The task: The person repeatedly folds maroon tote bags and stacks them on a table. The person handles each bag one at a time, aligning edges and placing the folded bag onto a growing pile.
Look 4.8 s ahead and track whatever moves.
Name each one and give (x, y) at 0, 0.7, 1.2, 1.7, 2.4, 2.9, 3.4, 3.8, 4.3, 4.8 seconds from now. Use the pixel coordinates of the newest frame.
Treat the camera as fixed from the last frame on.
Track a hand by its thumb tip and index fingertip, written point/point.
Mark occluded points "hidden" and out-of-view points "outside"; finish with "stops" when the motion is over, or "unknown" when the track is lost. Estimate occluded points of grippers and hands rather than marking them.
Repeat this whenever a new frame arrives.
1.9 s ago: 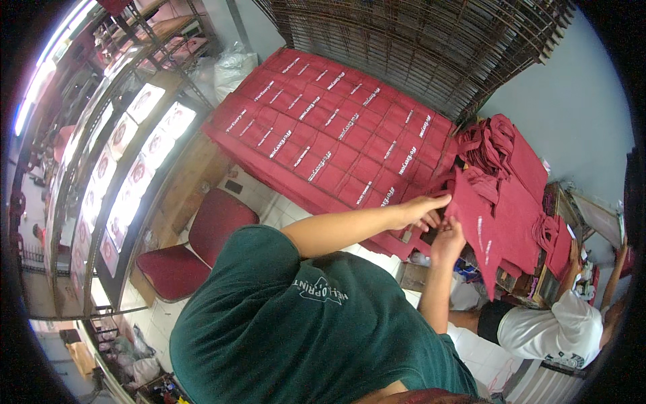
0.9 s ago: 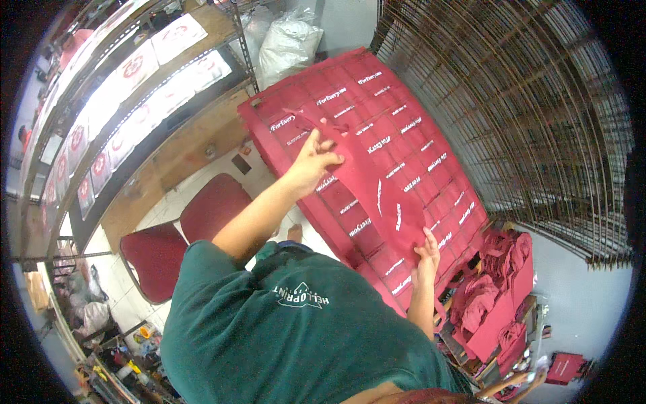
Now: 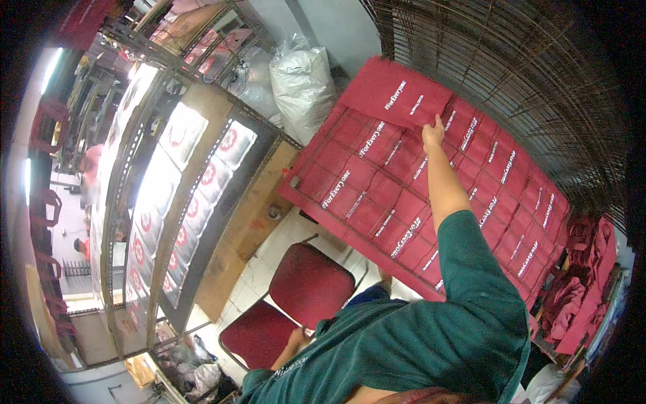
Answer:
maroon printed tote bag: hidden hidden hidden hidden hidden (589, 316) (588, 320) (566, 369) (523, 337) (544, 303)
left hand: (314, 334)/(309, 326) (320, 304)/(312, 296) (318, 304)/(311, 299) (342, 279)/(335, 270) (386, 296)/(381, 282) (385, 301)/(376, 288) (498, 318)/(492, 303) (534, 350)/(547, 336) (487, 323)/(514, 285) (405, 124)/(397, 124)
right hand: (426, 125)/(437, 115) (432, 120)/(444, 110) (442, 158)/(450, 148) (519, 230)/(525, 225) (565, 348)/(564, 338) (580, 318)/(587, 315) unknown

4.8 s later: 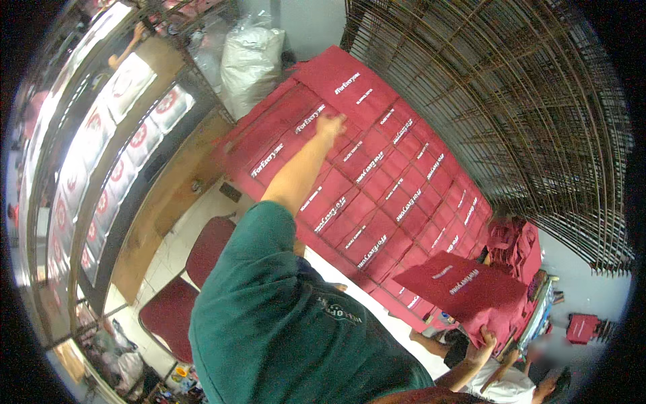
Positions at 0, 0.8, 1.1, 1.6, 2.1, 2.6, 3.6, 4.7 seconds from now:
maroon printed tote bag: (466, 288) (465, 305) (464, 306) (462, 303) (467, 246) (426, 128) (403, 129) (397, 123)
left hand: (344, 114)/(335, 113) (326, 98)/(320, 94) (327, 98)/(322, 93) (324, 99)/(319, 94) (324, 96)/(316, 91) (240, 162)/(234, 157) (233, 222)/(226, 209) (299, 220)/(292, 219)
right hand: (483, 329)/(487, 333) (475, 349)/(479, 346) (472, 352)/(476, 351) (478, 347)/(484, 349) (471, 284)/(476, 278) (449, 205)/(454, 203) (431, 171)/(441, 185) (440, 192)/(450, 187)

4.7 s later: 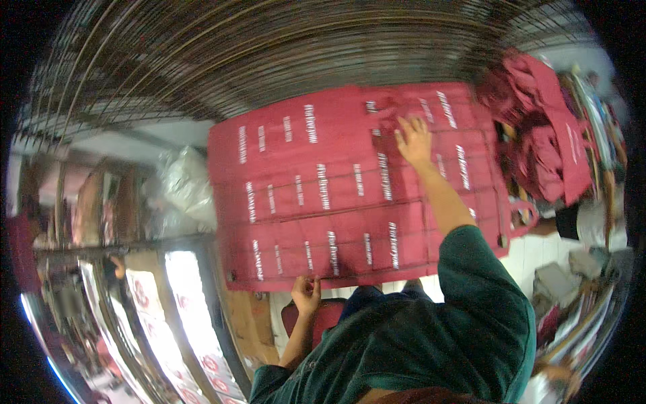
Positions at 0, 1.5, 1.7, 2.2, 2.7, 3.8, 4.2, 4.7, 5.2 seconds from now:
maroon printed tote bag: hidden hidden (602, 273) (487, 244) (389, 119) (369, 114) stops
maroon printed tote bag: hidden hidden hidden hidden hidden (558, 141) (558, 141) (558, 147) (567, 178)
left hand: (317, 278)/(313, 282) (518, 209)/(540, 214) (528, 212)/(532, 208) (445, 222)/(442, 211) (354, 203)/(338, 199) (342, 331)/(332, 328) (340, 329)/(330, 326) (338, 315)/(329, 308) (400, 279)/(389, 267)

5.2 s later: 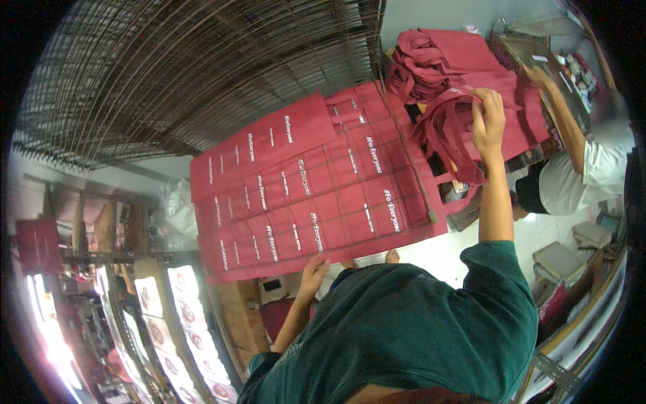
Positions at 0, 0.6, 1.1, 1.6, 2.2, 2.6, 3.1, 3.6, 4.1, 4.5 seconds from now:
maroon printed tote bag: (466, 126) (485, 190) (401, 231) (244, 249) (223, 281) (228, 278) (238, 277) (252, 220) (330, 240) (320, 140)
stack of maroon tote bags: (442, 59) (442, 59) (442, 59) (442, 59) (443, 57) (456, 56) stops
left hand: (328, 263)/(323, 254) (394, 220)/(406, 187) (344, 245)/(346, 208) (192, 317)/(177, 286) (189, 326)/(179, 311) (190, 327)/(184, 314) (196, 319)/(188, 303) (197, 259)/(193, 227) (279, 272)/(269, 241) (274, 193)/(252, 170)
right hand: (479, 103)/(476, 92) (538, 140)/(525, 121) (472, 211)/(455, 216) (422, 114)/(419, 108) (421, 96)/(424, 98) (435, 89)/(438, 90) (434, 91)/(438, 91) (392, 194)/(381, 217) (385, 220)/(386, 206) (400, 134)/(398, 125)

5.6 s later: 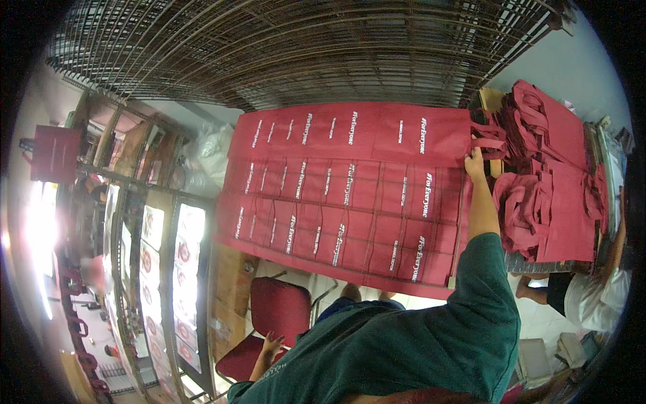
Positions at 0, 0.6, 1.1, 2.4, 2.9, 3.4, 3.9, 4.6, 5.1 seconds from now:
maroon printed tote bag: hidden hidden hidden (574, 218) (569, 222) (501, 281) (303, 205) (228, 197) (250, 180)
left hand: (284, 340)/(273, 333) (284, 342)/(274, 332) (283, 340)/(273, 330) (297, 304)/(291, 293) (337, 272)/(335, 257) (472, 289)/(474, 239) (307, 213)/(313, 194) (202, 200)/(197, 188) (253, 289)/(249, 287)
right hand: (468, 154)/(476, 135) (467, 159)/(486, 149) (468, 156)/(497, 153) (543, 237)/(553, 227) (555, 216)/(557, 217) (489, 233)/(494, 232) (450, 254)/(444, 244) (280, 217)/(282, 187) (276, 198)/(280, 180)

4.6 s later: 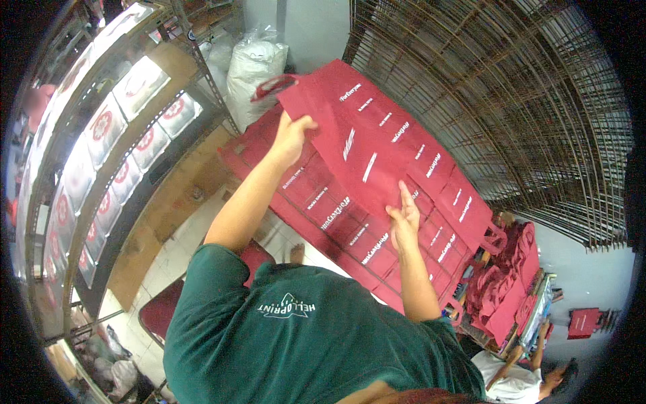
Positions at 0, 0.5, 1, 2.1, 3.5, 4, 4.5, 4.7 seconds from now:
maroon printed tote bag: (345, 146) (314, 126) stops
maroon printed tote bag: hidden hidden hidden hidden (510, 313) (525, 318) (486, 303) (433, 287)
left hand: (311, 122)/(310, 101) (228, 237)/(218, 229) (221, 272)/(212, 268) (230, 270)/(223, 263) (290, 268)/(285, 252) (463, 276)/(468, 302) (472, 281)/(478, 258) (413, 266)/(421, 238)
right hand: (386, 209)/(401, 183) (328, 164)/(343, 150) (330, 165)/(344, 155) (352, 172)/(369, 162) (519, 319)/(525, 318) (550, 349)/(555, 346) (479, 347)/(479, 325) (463, 325)/(453, 305)

